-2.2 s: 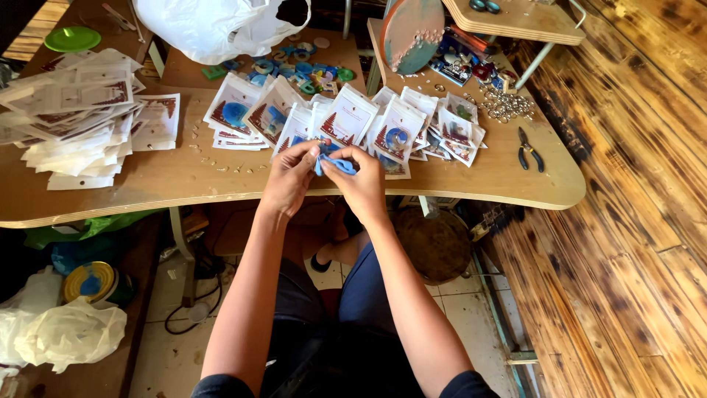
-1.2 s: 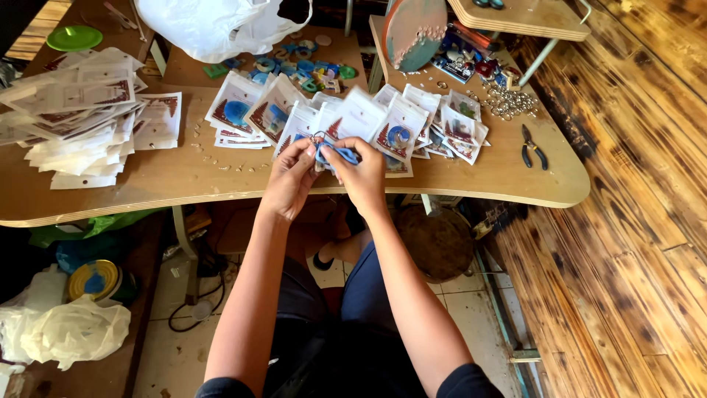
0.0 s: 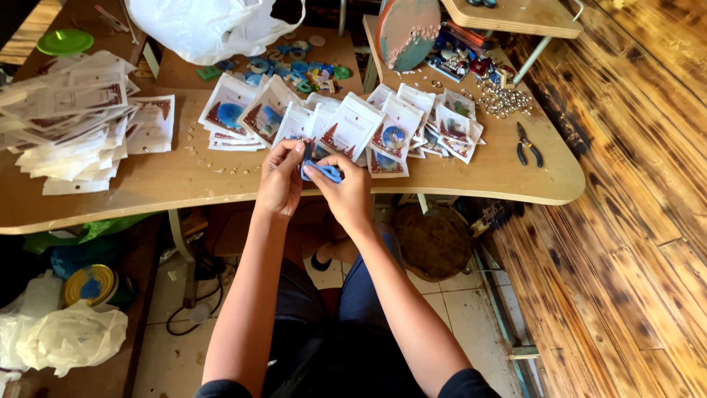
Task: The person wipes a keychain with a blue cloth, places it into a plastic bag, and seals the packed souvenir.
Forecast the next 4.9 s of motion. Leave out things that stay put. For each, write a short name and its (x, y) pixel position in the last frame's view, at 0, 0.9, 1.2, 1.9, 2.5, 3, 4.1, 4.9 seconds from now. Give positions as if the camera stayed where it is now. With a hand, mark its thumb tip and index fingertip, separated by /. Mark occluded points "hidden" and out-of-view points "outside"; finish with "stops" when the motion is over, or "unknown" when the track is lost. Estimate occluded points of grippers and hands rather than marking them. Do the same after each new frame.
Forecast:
blue cloth: (324, 171) (488, 149) (493, 157) stops
blue and cream resin keychain with ring: (306, 159) (313, 161) (357, 194) (369, 230) (343, 290) (389, 249) (387, 126) (369, 192)
white printed zip bag: (350, 126) (350, 126) (350, 126) (359, 125) (360, 118) (311, 127) (352, 189) (361, 205)
left hand: (299, 144)/(303, 147) (305, 149)/(312, 148) (366, 181)/(363, 180) (359, 141)/(353, 128) (354, 111)/(354, 118) (275, 85)/(328, 100) (318, 153)/(377, 154) (336, 163)/(391, 171)
right hand: (308, 170)/(318, 166) (480, 147)/(485, 133) (363, 195)/(349, 157) (378, 230)/(377, 227) (349, 288)/(347, 289) (390, 251)/(386, 250) (398, 121)/(398, 119) (368, 161)/(358, 169)

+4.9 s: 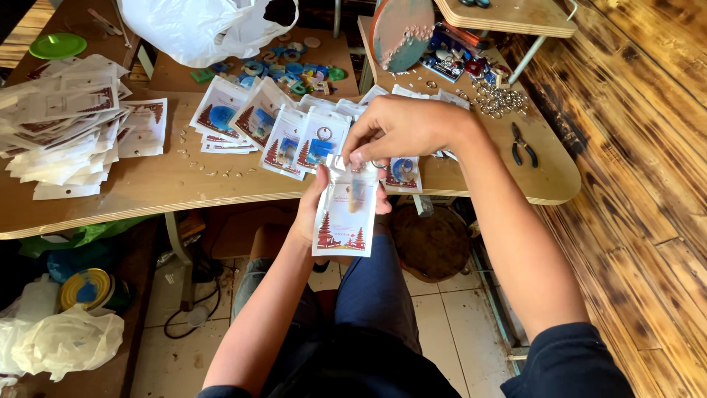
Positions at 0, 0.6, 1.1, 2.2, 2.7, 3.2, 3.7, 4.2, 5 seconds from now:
blue and cream resin keychain with ring: (356, 192) (354, 198) (348, 198) (345, 202) (345, 207) (338, 209) (342, 212) (329, 200) (316, 175)
white printed zip bag: (347, 206) (347, 206) (342, 206) (341, 202) (341, 200) (338, 200) (341, 203) (328, 186) (317, 163)
left hand: (324, 164)/(380, 172) (319, 160)/(386, 169) (315, 161)/(381, 169) (309, 157)/(377, 162) (320, 156)/(370, 160) (316, 154)/(369, 160) (324, 159)/(365, 161) (300, 145)/(346, 140) (307, 135)/(303, 148)
right hand: (354, 162)/(345, 170) (352, 153)/(329, 140) (336, 156)/(316, 110) (356, 127)/(338, 131) (340, 140)/(320, 143) (334, 149)/(314, 145) (337, 158)/(321, 152) (376, 125)/(369, 113) (328, 144)/(329, 152)

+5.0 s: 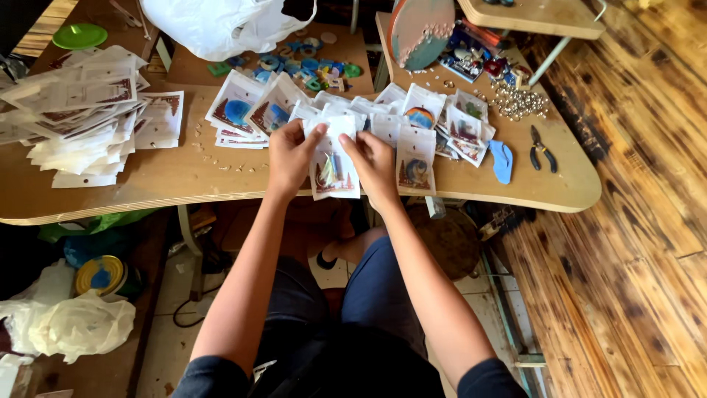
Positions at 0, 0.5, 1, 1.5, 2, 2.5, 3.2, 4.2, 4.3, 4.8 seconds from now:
blue and cream resin keychain with ring: (330, 169) (329, 174) (330, 172) (326, 164) (319, 158) (447, 120) stops
white printed zip bag: (333, 157) (331, 162) (333, 161) (325, 153) (318, 147) (450, 110) stops
left hand: (323, 128)/(319, 141) (325, 137)/(319, 146) (314, 127)/(320, 145) (295, 124)/(311, 136) (285, 121)/(298, 131) (296, 118)/(310, 125) (301, 120)/(313, 131) (319, 151)/(315, 171) (323, 154)/(318, 172) (334, 163)/(318, 175)
right hand: (344, 138)/(345, 146) (343, 134)/(341, 148) (350, 131)/(340, 135) (366, 130)/(346, 140) (334, 175)/(332, 191) (457, 139)/(450, 147) (464, 124)/(459, 140) (479, 149)/(472, 163) (475, 151)/(469, 165) (474, 152)/(471, 166)

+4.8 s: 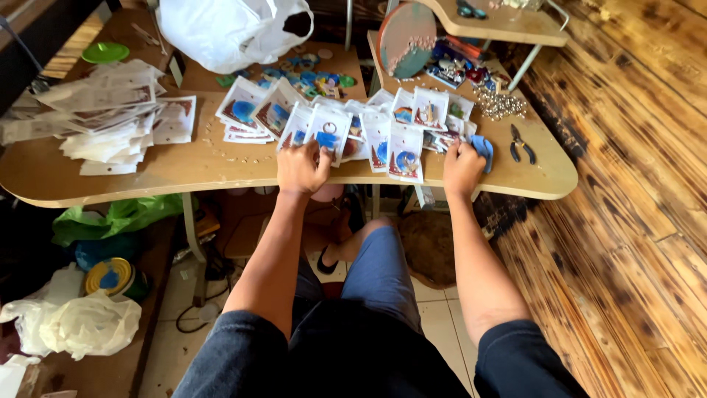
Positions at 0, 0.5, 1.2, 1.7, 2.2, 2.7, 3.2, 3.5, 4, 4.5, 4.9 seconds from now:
white printed zip bag: hidden (82, 93) (82, 93) (82, 93) (89, 90) (89, 83) (315, 131) (339, 159) (310, 169) (309, 164) (289, 127)
left hand: (329, 150)/(315, 162) (326, 154)/(313, 164) (329, 155)/(316, 162) (228, 100)/(213, 95) (146, 123)/(131, 112) (129, 91)/(133, 98) (320, 165)/(297, 163) (297, 166)/(299, 126) (286, 130)/(341, 147) (291, 133)/(340, 145) (269, 100)/(308, 115)
right hand: (457, 143)/(454, 156) (458, 141)/(455, 156) (458, 143)/(456, 158) (443, 243)/(432, 255) (412, 273)/(408, 285) (410, 270)/(405, 283) (370, 188)/(341, 195) (352, 187)/(344, 186) (328, 193)/(322, 196) (337, 189)/(324, 204) (344, 268)/(337, 274)

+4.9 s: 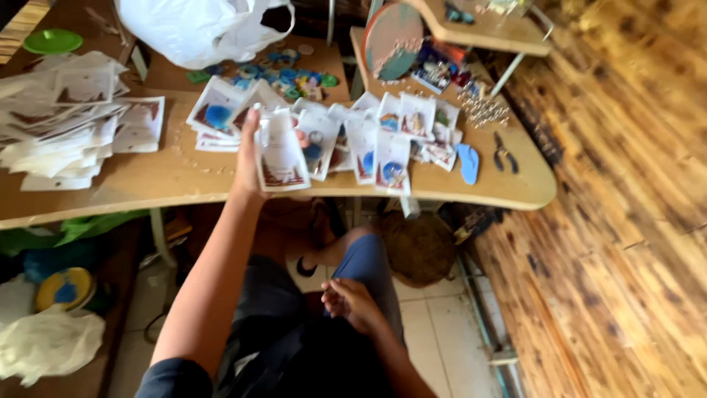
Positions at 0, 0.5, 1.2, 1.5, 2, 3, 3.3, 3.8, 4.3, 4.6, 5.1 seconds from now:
blue cloth: (467, 164) (467, 164) (467, 164) (467, 164) (467, 164) (488, 160) (473, 200) (367, 244) (335, 244) (338, 251) (368, 251)
white printed zip bag: (281, 150) (265, 147) (275, 121) (272, 129) (267, 142) (291, 116) (292, 121) (302, 132) stops
blue and cream letter keychain: (482, 88) (482, 88) (483, 90) (484, 87) (486, 75) (502, 163) (487, 210) (386, 249) (359, 251) (356, 248) (357, 241)
left hand: (255, 114)/(297, 129) (224, 117)/(285, 121) (245, 157)/(283, 151) unknown
right hand: (332, 282)/(324, 287) (449, 207)/(444, 233) (488, 106)/(489, 102) (482, 99)/(483, 98) (487, 73)/(485, 78) (490, 160)/(495, 160) (475, 194)/(479, 195) (370, 245)/(364, 234) (370, 245)/(341, 239) (362, 251)/(341, 249) (368, 231)/(353, 271)

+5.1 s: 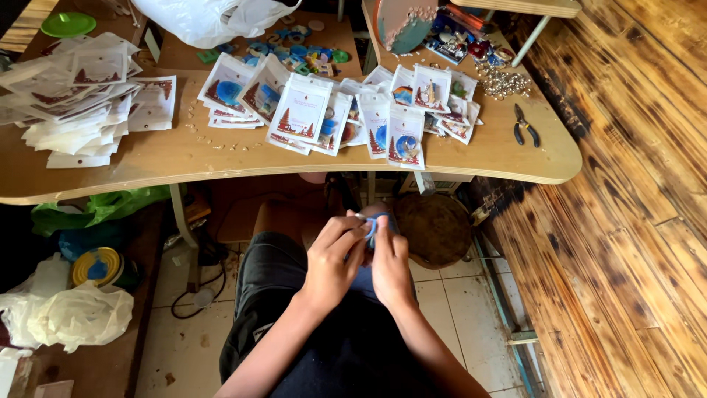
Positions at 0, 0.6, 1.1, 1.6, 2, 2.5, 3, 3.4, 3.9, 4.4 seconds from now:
blue cloth: (372, 228) (371, 230) (372, 225) (334, 217) (324, 216) stops
blue and cream letter keychain: (360, 218) hidden hidden (373, 223) (370, 224) (359, 221) (363, 227) (362, 225) (354, 228) (361, 233)
left hand: (366, 234)/(372, 230) (362, 229)/(369, 229) (366, 232)/(372, 230) (332, 216)/(336, 210) (321, 211)/(324, 202) stops
right hand: (372, 208)/(358, 249) (383, 214)/(347, 210) (384, 211)/(345, 215) (388, 216)/(365, 199) (385, 218)/(365, 200) (371, 231)/(372, 219) (376, 234)/(377, 228) (366, 234)/(364, 218) (358, 232)/(344, 208) (366, 226)/(352, 213)

